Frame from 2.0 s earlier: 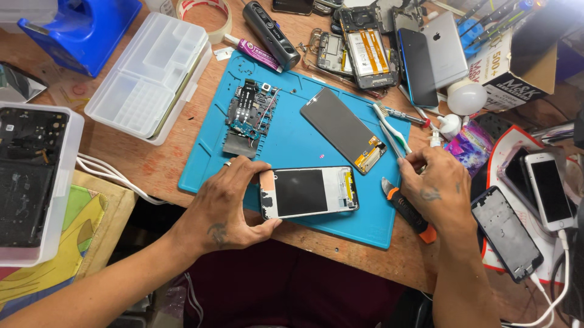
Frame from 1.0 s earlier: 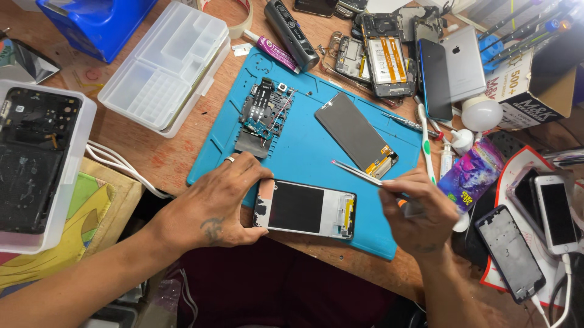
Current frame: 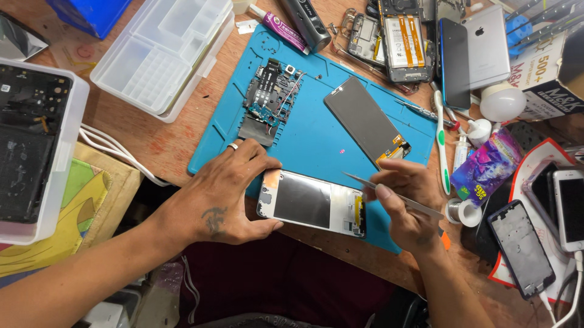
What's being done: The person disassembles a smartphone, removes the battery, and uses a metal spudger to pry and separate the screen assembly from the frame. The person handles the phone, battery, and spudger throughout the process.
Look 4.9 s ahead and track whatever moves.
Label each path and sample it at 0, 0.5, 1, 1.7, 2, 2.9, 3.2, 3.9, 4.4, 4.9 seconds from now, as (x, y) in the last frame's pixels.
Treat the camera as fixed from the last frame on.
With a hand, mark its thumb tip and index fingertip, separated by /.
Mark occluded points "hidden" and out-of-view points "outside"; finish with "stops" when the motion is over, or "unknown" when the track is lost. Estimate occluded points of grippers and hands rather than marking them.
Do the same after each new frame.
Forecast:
metal tweezers (pry tool): (394, 196) (401, 212) (417, 218) (412, 220) (413, 218) (410, 216) (411, 212) (405, 209) (398, 207) (392, 204)
left hand: (273, 226)/(274, 167) (272, 226)/(283, 160) (278, 224)/(283, 164) stops
right hand: (382, 187)/(384, 173) (371, 201)/(384, 200) (385, 200)/(400, 205) (381, 203)/(396, 207) (383, 202)/(397, 207) (379, 204)/(392, 210) (381, 200)/(398, 209) (376, 201)/(393, 207) (371, 200)/(386, 206) (366, 198)/(377, 203)

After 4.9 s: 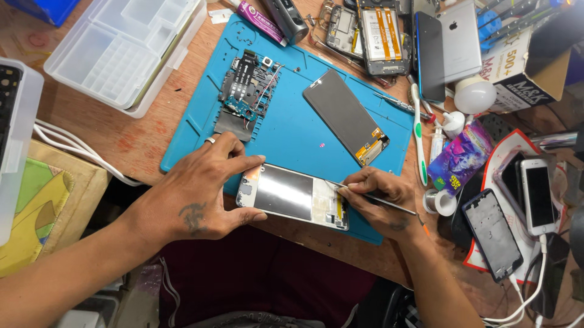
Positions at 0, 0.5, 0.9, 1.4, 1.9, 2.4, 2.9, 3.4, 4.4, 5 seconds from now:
phone frame with black and silver panel: (293, 196) (292, 197) (294, 196) (294, 201) (306, 197) (348, 186) (296, 177) (279, 171) (283, 172) (282, 175)
metal tweezers (pry tool): (371, 198) (366, 196) (361, 195) (376, 205) (364, 227) (368, 229) (322, 235) (354, 253) (343, 251) (341, 253)
left hand: (262, 221)/(262, 159) (261, 222)/(261, 159) (263, 220)/(263, 158) (263, 228)/(255, 168) (290, 219)/(278, 149) (368, 215)/(325, 126) (309, 229)/(301, 196) (270, 207)/(275, 176) (285, 211)/(253, 159) (278, 213)/(255, 166)
right hand: (346, 192)/(357, 197) (340, 190)/(351, 195) (337, 189)/(346, 194) (352, 198)/(348, 186) (327, 240)/(332, 197) (324, 242)/(342, 200) (281, 253)/(308, 200) (346, 230)/(326, 196) (326, 237)/(331, 230) (329, 245)/(323, 238)

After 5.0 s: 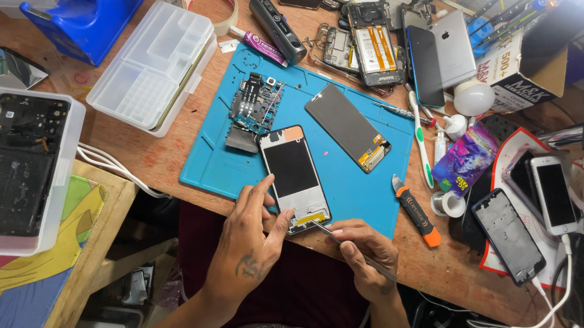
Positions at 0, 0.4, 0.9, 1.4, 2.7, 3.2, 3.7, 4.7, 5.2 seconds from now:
phone frame with black and silver panel: (294, 179) (293, 178) (293, 178) (293, 178) (307, 170) (305, 160) stops
metal tweezers (pry tool): (356, 251) (365, 258) (371, 249) (350, 219) (353, 223) (357, 246) (355, 250) (347, 249) (342, 245)
left hand: (292, 213)/(270, 174) (328, 243)/(321, 241) (294, 230)/(282, 235) (288, 217)/(267, 185) (307, 186)/(299, 173) (309, 183)/(291, 157) (309, 183)/(291, 155) (304, 187)/(281, 138) (304, 187)/(279, 133)
right hand: (344, 244)/(338, 238) (357, 249)/(341, 244) (382, 241)/(359, 240) (324, 223)/(331, 206) (336, 227)/(338, 199) (343, 232)/(346, 225) (341, 235)/(348, 238) (336, 230)/(342, 238) (331, 227)/(338, 236)

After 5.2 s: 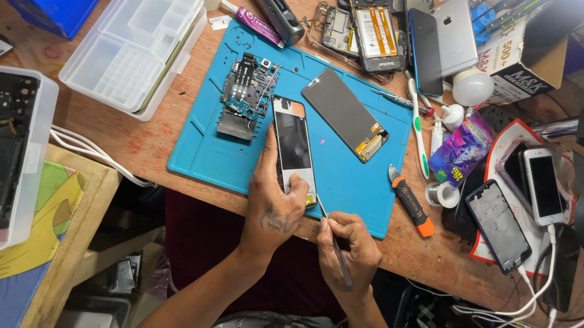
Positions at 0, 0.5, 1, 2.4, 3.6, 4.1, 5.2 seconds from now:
metal tweezers (pry tool): (334, 240) (333, 246) (336, 243) (337, 225) (338, 230) (337, 223) (332, 234)
right hand: (323, 220)/(330, 230) (323, 223)/(332, 235) (325, 222)/(333, 231) (326, 207)/(332, 213) (327, 209)/(333, 214) (325, 202)/(331, 206) (320, 218)/(329, 223)

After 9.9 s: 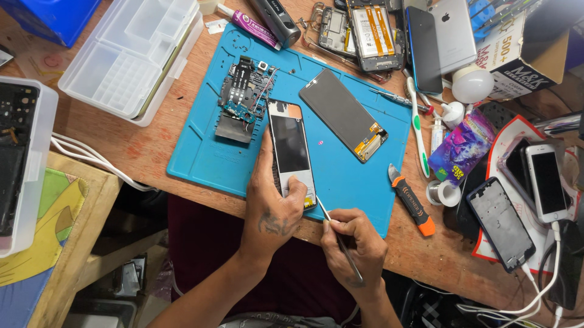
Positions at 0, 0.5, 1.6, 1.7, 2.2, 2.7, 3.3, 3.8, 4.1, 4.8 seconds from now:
metal tweezers (pry tool): (339, 239) (336, 232) (329, 214) (330, 217) (327, 213) (326, 207) (328, 211) (332, 229) (329, 217) (329, 217)
right hand: (326, 220)/(335, 229) (323, 213)/(332, 222) (317, 197)/(326, 202) (317, 201)/(327, 205) (315, 196)/(325, 201) (315, 191)/(324, 194) (317, 194)/(325, 195) (319, 214)/(329, 221) (317, 202)/(326, 207) (318, 202)/(329, 205)

